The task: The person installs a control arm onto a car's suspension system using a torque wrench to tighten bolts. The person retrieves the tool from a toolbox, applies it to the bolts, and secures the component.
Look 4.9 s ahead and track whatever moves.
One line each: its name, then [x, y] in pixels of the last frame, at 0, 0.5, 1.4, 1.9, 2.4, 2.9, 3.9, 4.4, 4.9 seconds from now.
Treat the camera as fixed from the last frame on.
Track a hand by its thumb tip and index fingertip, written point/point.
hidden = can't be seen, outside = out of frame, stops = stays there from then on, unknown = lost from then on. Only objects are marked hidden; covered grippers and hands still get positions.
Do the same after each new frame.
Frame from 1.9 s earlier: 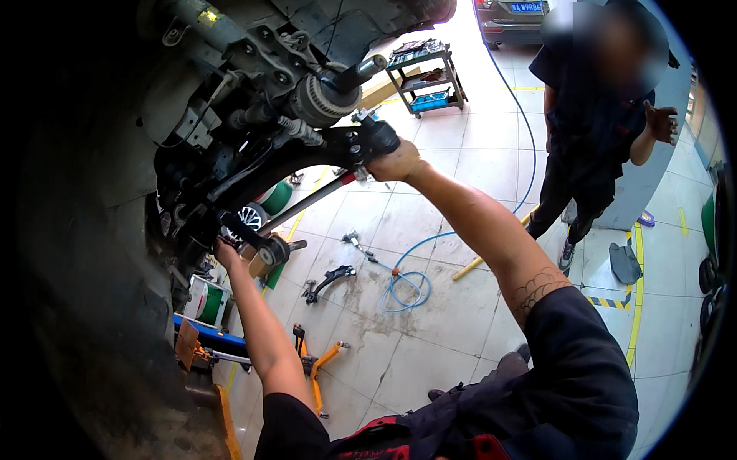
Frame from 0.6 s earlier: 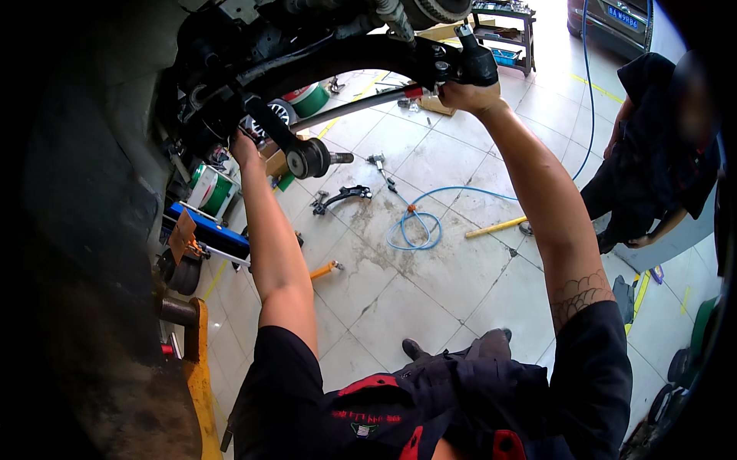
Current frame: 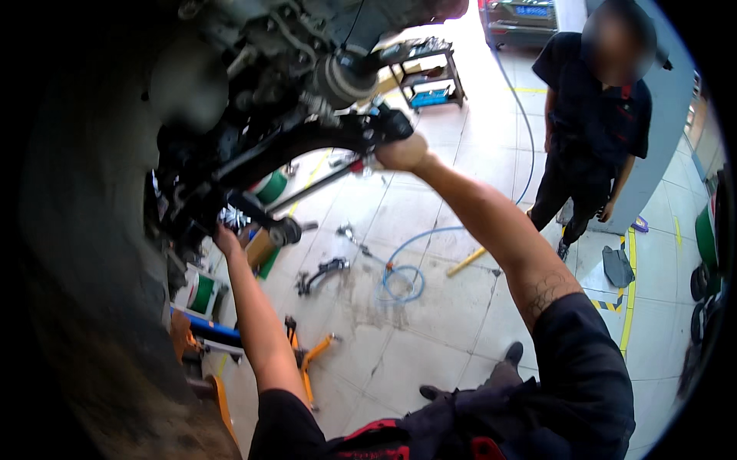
long chrome torque wrench with red grip: [311, 187] [455, 338] [533, 299] [562, 274] [565, 227] [559, 204] [565, 171] stops
left hand: [213, 220]/[224, 218] [382, 325]/[385, 331] [503, 252]/[504, 261] [534, 244]/[538, 250] [491, 373]/[493, 375] [562, 385]/[564, 385] unknown
right hand: [375, 146]/[368, 137] [510, 326]/[510, 324] [565, 307]/[569, 303] [548, 273]/[552, 276] [555, 240]/[561, 241] [550, 201]/[549, 206] [580, 309]/[581, 309] [582, 331]/[582, 328] [584, 319]/[583, 316]

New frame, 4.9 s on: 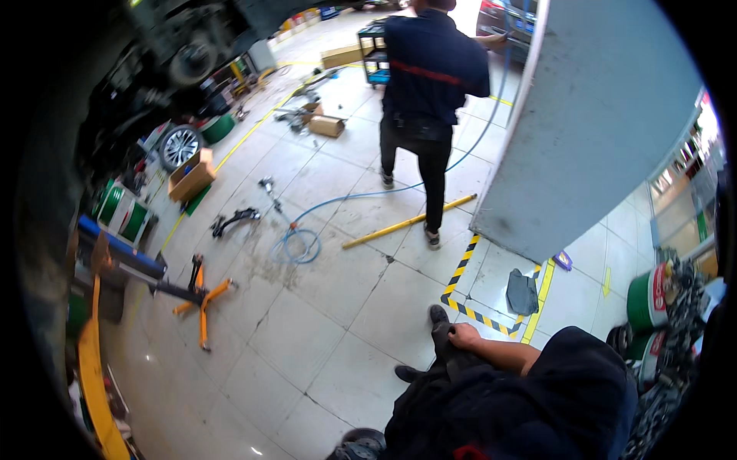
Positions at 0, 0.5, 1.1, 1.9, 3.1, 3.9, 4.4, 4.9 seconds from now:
chrome socket: hidden hidden [386, 231] [357, 158] [374, 107] [421, 78] [444, 66] [450, 33]
black socket extension bar: hidden hidden hidden hidden [385, 103] [449, 80] [482, 71] [456, 34]
blue air hose: [484, 132] [484, 132] [484, 132] [450, 71] [410, 12] stops
left hand: [266, 422]/[261, 423] [373, 352]/[374, 360] [384, 237]/[386, 246] [361, 160]/[359, 170] [380, 108]/[376, 107] [410, 83]/[408, 86] [443, 64]/[439, 68] [452, 31]/[452, 36]
right hand: [450, 335]/[451, 331] [467, 284]/[468, 284] [436, 116]/[431, 109] [450, 57]/[454, 63] [470, 121]/[462, 131] [470, 104]/[468, 110] [484, 71]/[484, 75] [451, 35]/[455, 40]

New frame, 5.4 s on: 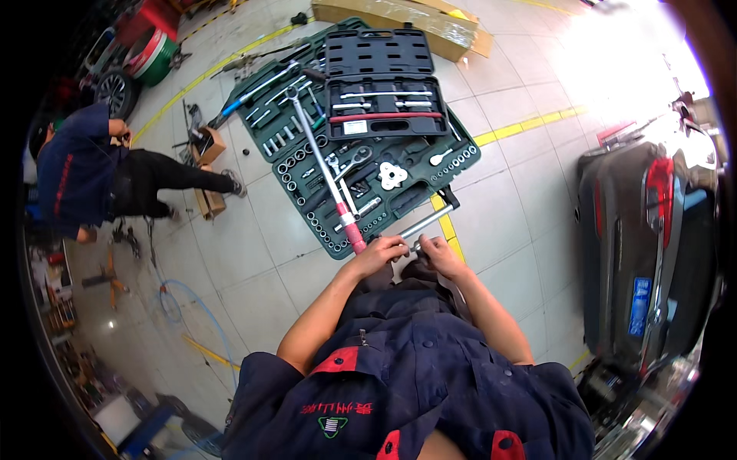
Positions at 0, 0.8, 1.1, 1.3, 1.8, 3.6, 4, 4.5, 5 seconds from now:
chrome socket: [405, 245] [375, 204] [377, 218] [368, 210] [323, 228] [288, 241] [304, 141] hidden hidden
black socket extension bar: [419, 250] [413, 165] [410, 170] [414, 168] hidden hidden hidden hidden hidden
left hand: [403, 248]/[405, 255] [380, 202]/[379, 201] [382, 215]/[380, 214] [374, 208]/[371, 207] [328, 225]/[328, 224] [291, 238]/[293, 236] [303, 145]/[303, 136] [318, 121]/[322, 109] [325, 123]/[319, 105]
right hand: [421, 234]/[423, 260] [411, 168]/[417, 162] [410, 170]/[414, 163] [418, 171]/[415, 163] [370, 174]/[366, 162] [313, 113]/[308, 105] [369, 181]/[365, 151] [466, 243]/[477, 218] [464, 216]/[468, 190]

